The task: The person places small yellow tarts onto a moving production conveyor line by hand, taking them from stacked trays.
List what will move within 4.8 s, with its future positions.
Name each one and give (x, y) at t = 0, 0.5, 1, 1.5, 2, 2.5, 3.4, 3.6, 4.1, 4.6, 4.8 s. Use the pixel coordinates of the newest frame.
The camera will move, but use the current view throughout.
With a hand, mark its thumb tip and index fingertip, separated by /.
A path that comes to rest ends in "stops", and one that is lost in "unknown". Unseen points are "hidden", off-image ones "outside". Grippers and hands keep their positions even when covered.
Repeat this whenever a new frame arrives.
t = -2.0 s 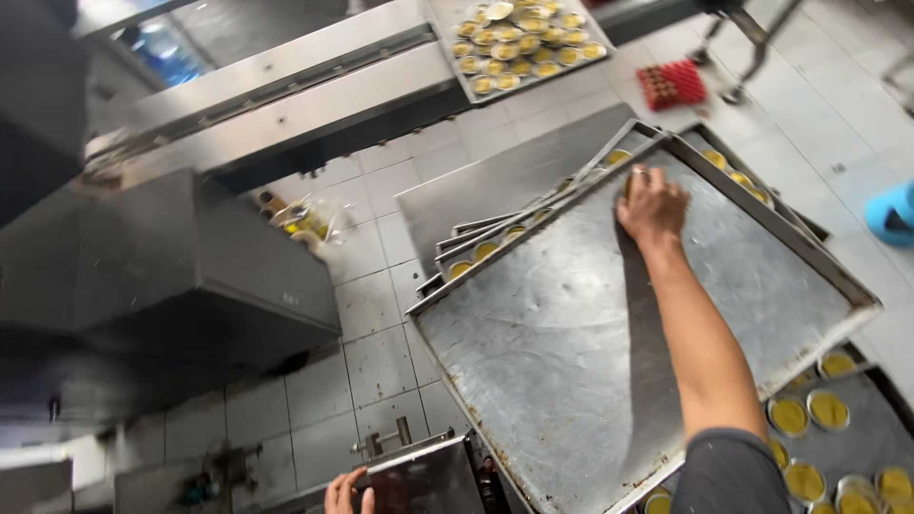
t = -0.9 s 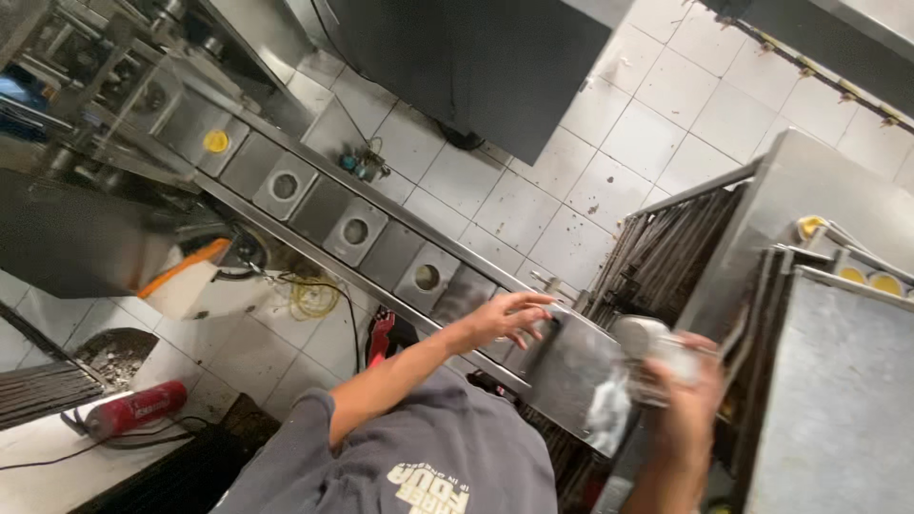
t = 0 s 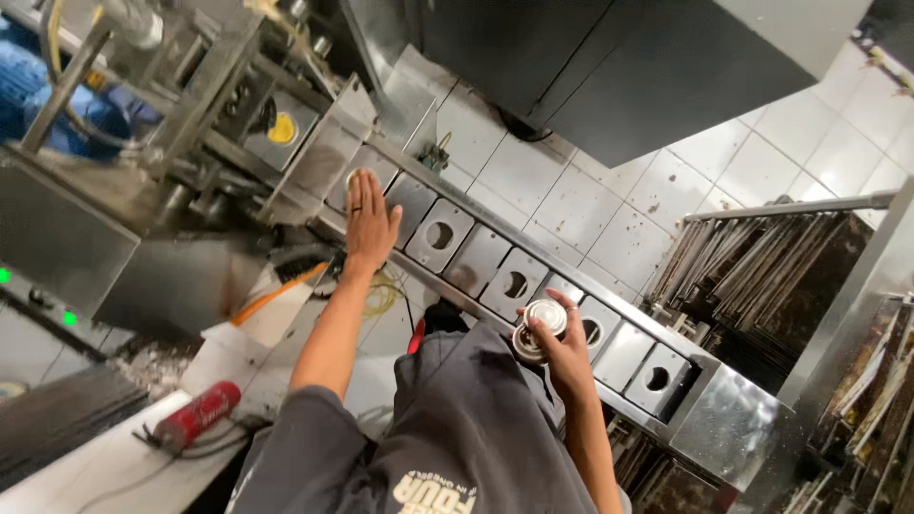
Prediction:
small stack of tart tins: (540, 328) (485, 311) (489, 303) (492, 310) (486, 303) (487, 289) (466, 265) (456, 271) (479, 265) (439, 244) (454, 226)
yellow tart in tin: (357, 183) (304, 121) (304, 121) hidden hidden hidden hidden hidden hidden hidden hidden
yellow tart in tin: hidden (475, 273) (362, 166) (316, 144) (316, 144) (316, 144) hidden hidden hidden hidden hidden
yellow tart in tin: hidden hidden hidden hidden hidden (469, 272) (307, 143) stops
yellow tart in tin: hidden hidden hidden hidden hidden hidden (442, 246) (440, 233) (386, 197) stops
left hand: (403, 209)/(376, 177) (492, 292)/(492, 280) (390, 207)/(390, 189) (418, 216)/(408, 202) (493, 328)/(494, 297) (472, 274)/(474, 274) (431, 226)/(430, 193) (450, 253)/(455, 220) (483, 261)/(470, 230) (450, 254)/(447, 225) (485, 258)/(476, 241)
right hand: (528, 328)/(547, 298) (465, 313)/(470, 309) (478, 290)/(482, 281) (498, 288)/(491, 283) (499, 294)/(495, 281) (474, 297)/(485, 266) (452, 279)/(459, 240) (455, 275)/(465, 253) (476, 268)/(485, 249) (536, 298)/(534, 288) (667, 348)/(665, 343)

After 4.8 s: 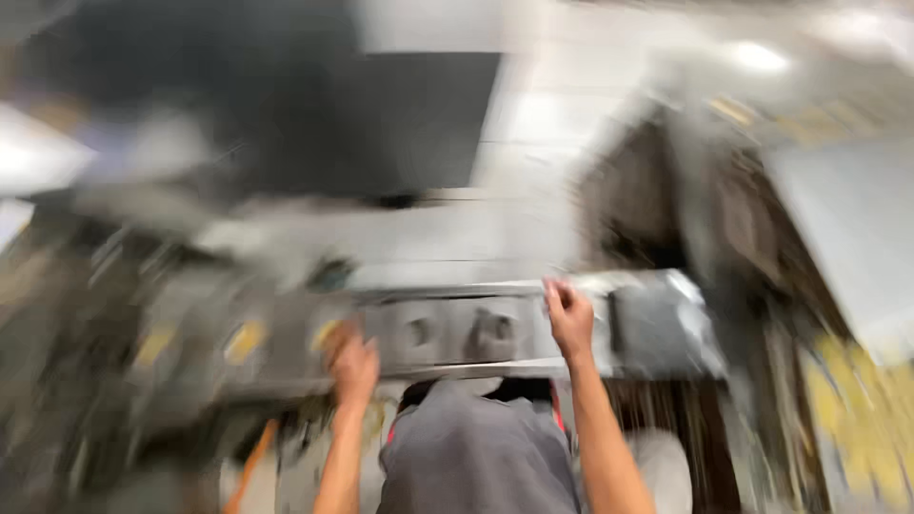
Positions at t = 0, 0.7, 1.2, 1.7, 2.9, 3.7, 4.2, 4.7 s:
empty metal baking tray: (854, 236) outside outside outside outside outside outside outside
left hand: (372, 340)/(357, 332) (648, 302)/(661, 272) outside outside outside outside outside (904, 149)/outside
right hand: (550, 293)/(547, 291) (834, 303)/(811, 317) outside outside outside outside outside outside

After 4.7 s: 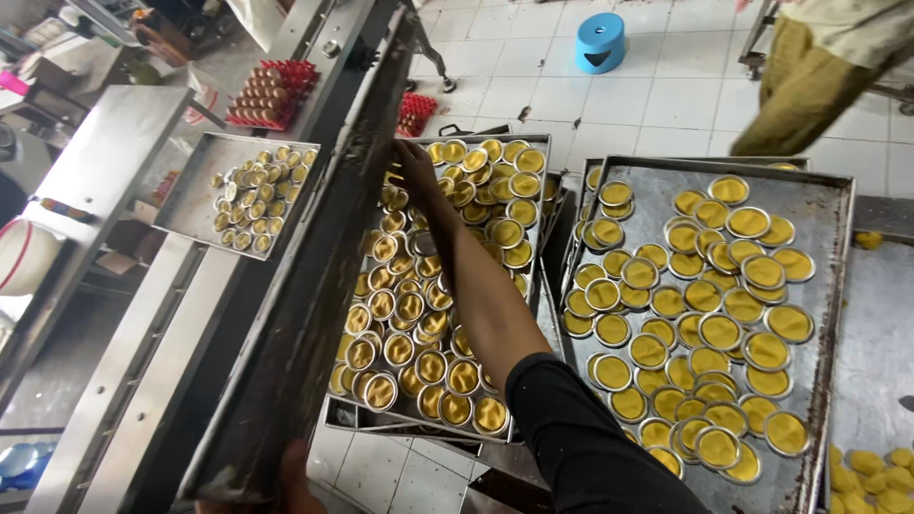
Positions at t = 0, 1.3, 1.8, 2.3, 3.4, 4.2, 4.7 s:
empty metal baking tray: (314, 264) (397, 484) outside outside outside outside (383, 459)
left hand: (307, 445)/(224, 447) outside unknown
right hand: (387, 129)/(384, 135) outside outside outside outside outside (433, 467)/(454, 451)

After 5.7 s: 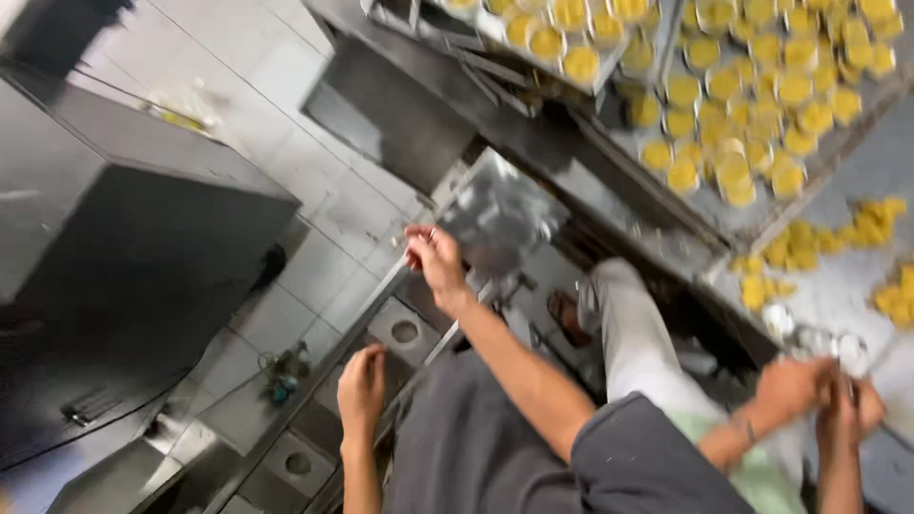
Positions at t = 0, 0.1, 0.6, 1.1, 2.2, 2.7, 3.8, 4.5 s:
left hand: (381, 365)/(385, 358) (389, 368)/(392, 362) (386, 379)/(394, 372) (386, 368)/(390, 359) (451, 278)/(447, 267) (452, 285)/(450, 275) (457, 279)/(459, 274) (492, 34)/(481, 5)
right hand: (411, 244)/(408, 236) (446, 254)/(445, 244) (645, 286)/(664, 277) (629, 183)/(631, 171) outside outside outside outside

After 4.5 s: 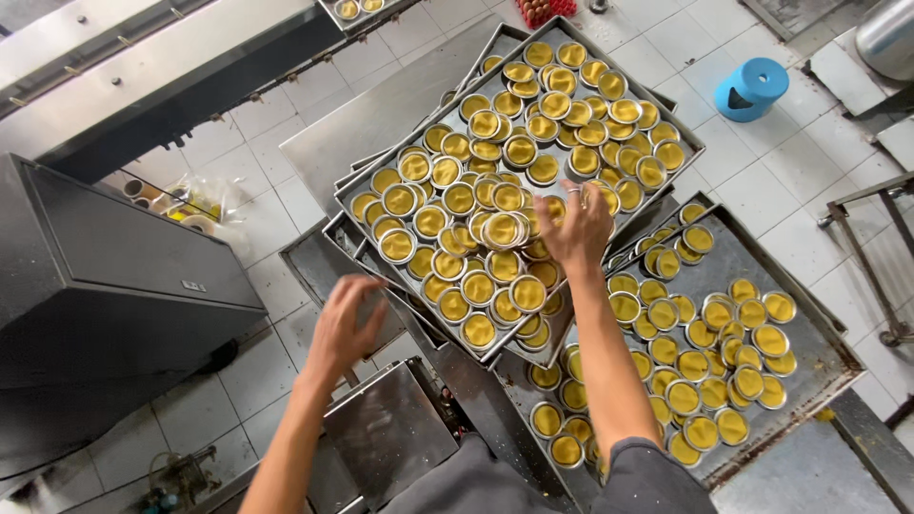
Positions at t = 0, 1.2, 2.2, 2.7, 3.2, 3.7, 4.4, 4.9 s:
large bunch of yellow tarts: hidden (458, 229) (436, 217) (417, 213) (443, 238) (432, 306) (395, 420) (349, 468)
left hand: (388, 310)/(385, 288) (425, 239)/(403, 233) (437, 215)/(425, 208) (409, 205)/(410, 203) (402, 218)/(434, 209) (394, 284)/(437, 271) (361, 401)/(401, 382) (305, 465)/(354, 428)
right hand: (525, 204)/(552, 191) (479, 201)/(532, 211) (447, 209)/(461, 209) (422, 188)/(432, 180) (481, 180)/(465, 173) (487, 232)/(500, 226) (427, 244)/(458, 195) (463, 235)/(479, 204)

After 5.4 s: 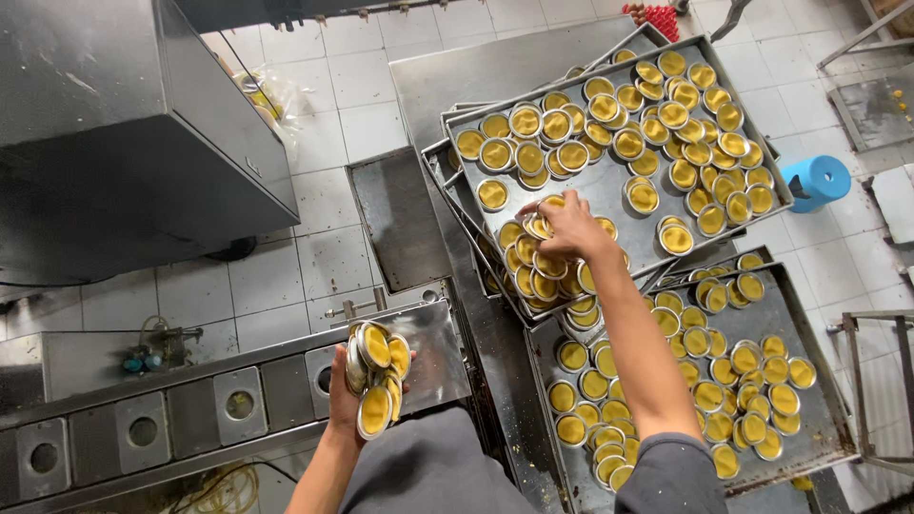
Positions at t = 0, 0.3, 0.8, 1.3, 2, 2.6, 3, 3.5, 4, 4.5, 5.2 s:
large bunch of yellow tarts: (376, 376) (369, 383) (333, 395) (269, 439) outside outside outside outside outside outside outside
small handful of yellow tarts: (548, 217) (547, 220) (612, 184) (385, 320) (266, 391) (290, 388) (290, 385) (179, 426) (213, 411) (197, 419) (113, 443)
yellow tart in tin: hidden hidden hidden hidden hidden hidden (267, 403) (233, 413) (188, 427) (162, 420) (162, 420)
left hand: (340, 353)/(386, 341) (332, 364)/(379, 348) (288, 386)/(343, 359) (214, 426)/(280, 393) (19, 511)/(71, 465) outside/(49, 494) outside/(33, 503) outside outside outside outside
right hand: (526, 250)/(525, 221) (537, 255)/(531, 217) (604, 195)/(605, 183) (376, 346)/(375, 316) (253, 413)/(265, 382) (266, 404)/(293, 377) (270, 403)/(285, 374) (184, 467)/(167, 427) (220, 443)/(195, 398) (207, 446)/(186, 410) (126, 469)/(78, 433)

